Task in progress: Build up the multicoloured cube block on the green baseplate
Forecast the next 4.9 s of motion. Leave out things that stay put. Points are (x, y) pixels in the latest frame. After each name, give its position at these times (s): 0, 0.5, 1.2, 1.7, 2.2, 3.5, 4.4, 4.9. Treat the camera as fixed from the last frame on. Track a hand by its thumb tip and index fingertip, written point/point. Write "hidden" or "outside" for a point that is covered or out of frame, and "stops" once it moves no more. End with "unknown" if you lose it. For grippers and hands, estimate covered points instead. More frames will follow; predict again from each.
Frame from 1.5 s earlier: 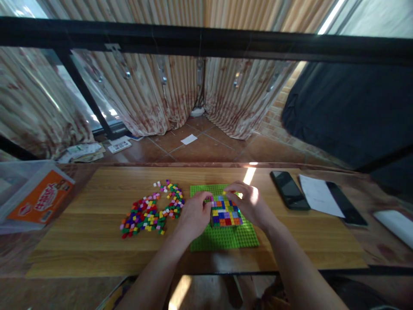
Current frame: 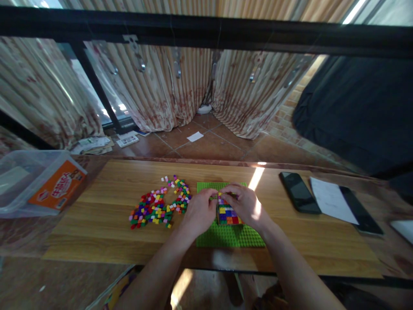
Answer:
left hand: (215, 199)/(220, 195) (215, 200)/(221, 197) (210, 204)/(214, 195) (151, 200)/(160, 195) (156, 201)/(161, 200) (219, 191)/(219, 198) (220, 196)/(223, 194) (222, 196)/(224, 195)

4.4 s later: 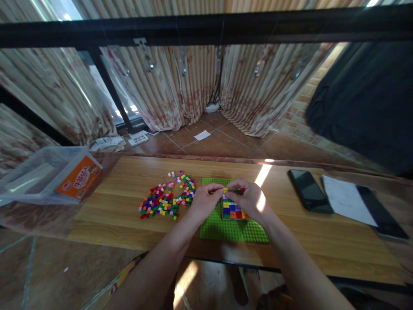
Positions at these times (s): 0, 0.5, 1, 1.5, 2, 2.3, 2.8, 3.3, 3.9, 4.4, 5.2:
small yellow cube: hidden hidden hidden hidden hidden (206, 184) (224, 185) (228, 185) (233, 185) (228, 188) (228, 188)
left hand: (224, 191)/(228, 190) (226, 191)/(228, 190) (225, 191)/(227, 190) (178, 187)/(180, 189) (181, 186)/(183, 189) (206, 187)/(207, 187) (227, 190)/(224, 187) (233, 186)/(231, 186) (215, 176)/(218, 178) (223, 186)/(228, 188) (223, 186)/(228, 189)
right hand: (227, 192)/(227, 189) (225, 192)/(224, 189) (225, 193)/(225, 189) (225, 196)/(226, 189) (228, 187)/(227, 182) (232, 181)/(229, 179) (229, 188)/(223, 187) (233, 189)/(229, 186) (237, 186)/(233, 187) (230, 189)/(227, 189) (227, 189)/(225, 189)

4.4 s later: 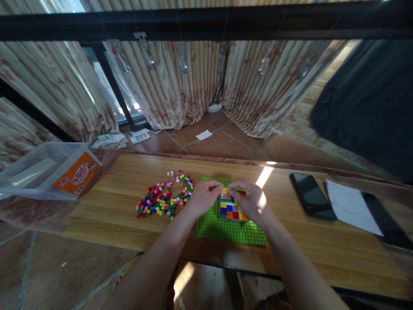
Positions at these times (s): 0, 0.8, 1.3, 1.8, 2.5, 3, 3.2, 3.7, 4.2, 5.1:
small yellow cube: hidden hidden hidden hidden (201, 183) (223, 187) (224, 188) (231, 188) (230, 189) hidden
left hand: (223, 188)/(228, 190) (223, 188)/(228, 191) (174, 176)/(180, 173) (180, 178)/(181, 180) (201, 181)/(201, 182) (225, 183)/(222, 191) (224, 180)/(223, 191) (222, 185)/(226, 186) (228, 185)/(230, 192) (228, 187)/(231, 192)
right hand: (229, 191)/(226, 191) (226, 191)/(225, 191) (240, 183)/(239, 181) (239, 183)/(238, 181) (236, 180)/(235, 179) (225, 190)/(222, 187) (229, 189)/(223, 188) (234, 188)/(231, 189) stops

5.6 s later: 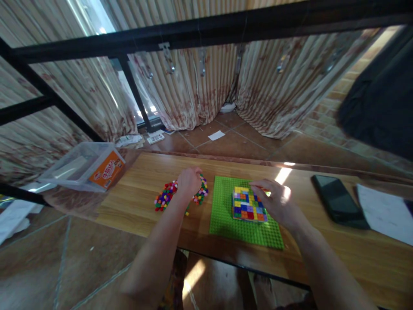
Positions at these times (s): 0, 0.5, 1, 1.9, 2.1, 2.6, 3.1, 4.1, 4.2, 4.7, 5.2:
small yellow cube: hidden hidden hidden hidden hidden (219, 183) (240, 185) (239, 189) (240, 189) hidden hidden
left hand: (197, 174)/(201, 174) (197, 180)/(200, 181) (208, 178)/(209, 180) (200, 179)/(200, 179) (198, 182)/(198, 181) (220, 188)/(220, 185) (241, 190)/(239, 189) (234, 186)/(241, 188) (235, 186)/(241, 189) (239, 190)/(241, 191) (205, 180)/(209, 179)
right hand: (254, 187)/(250, 187) (251, 187)/(246, 188) (252, 182)/(247, 182) (212, 197)/(206, 202) (207, 208)/(201, 208) (225, 188)/(224, 184) (241, 190)/(240, 187) (244, 190)/(242, 191) (243, 190)/(242, 189) (242, 191)/(242, 186) (251, 185)/(250, 183)

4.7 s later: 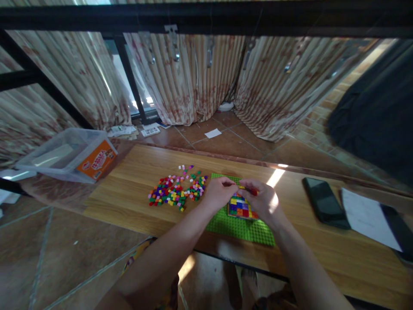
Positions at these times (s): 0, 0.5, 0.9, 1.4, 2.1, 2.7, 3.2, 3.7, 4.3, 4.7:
small yellow cube: hidden hidden hidden hidden hidden (214, 181) (235, 185) (246, 187) (241, 188) hidden
left hand: (236, 188)/(238, 189) (202, 176)/(206, 176) (203, 182)/(202, 183) (201, 183)/(202, 185) (203, 188)/(204, 188) (213, 180)/(215, 184) (237, 187)/(238, 190) (231, 181)/(233, 182) (238, 185)/(243, 187) (241, 187)/(242, 188)
right hand: (238, 189)/(238, 184) (248, 183)/(247, 181) (248, 184)/(246, 182) (248, 184)/(245, 183) (248, 184)/(245, 184) (246, 185)/(242, 182) (237, 191)/(233, 189) (250, 187)/(247, 188) (243, 189)/(243, 190) (243, 189)/(243, 187)

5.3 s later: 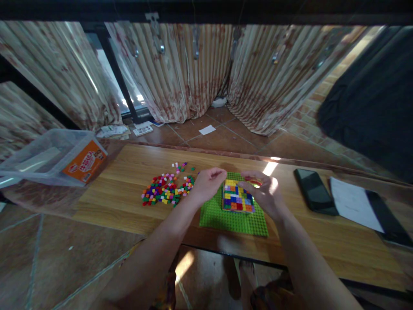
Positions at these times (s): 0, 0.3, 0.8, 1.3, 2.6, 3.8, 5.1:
left hand: (226, 175)/(229, 176) (193, 177)/(199, 177) (194, 187)/(197, 187) (192, 187)/(196, 185) (225, 175)/(226, 172) (227, 180)/(231, 182) (189, 194)/(191, 196)

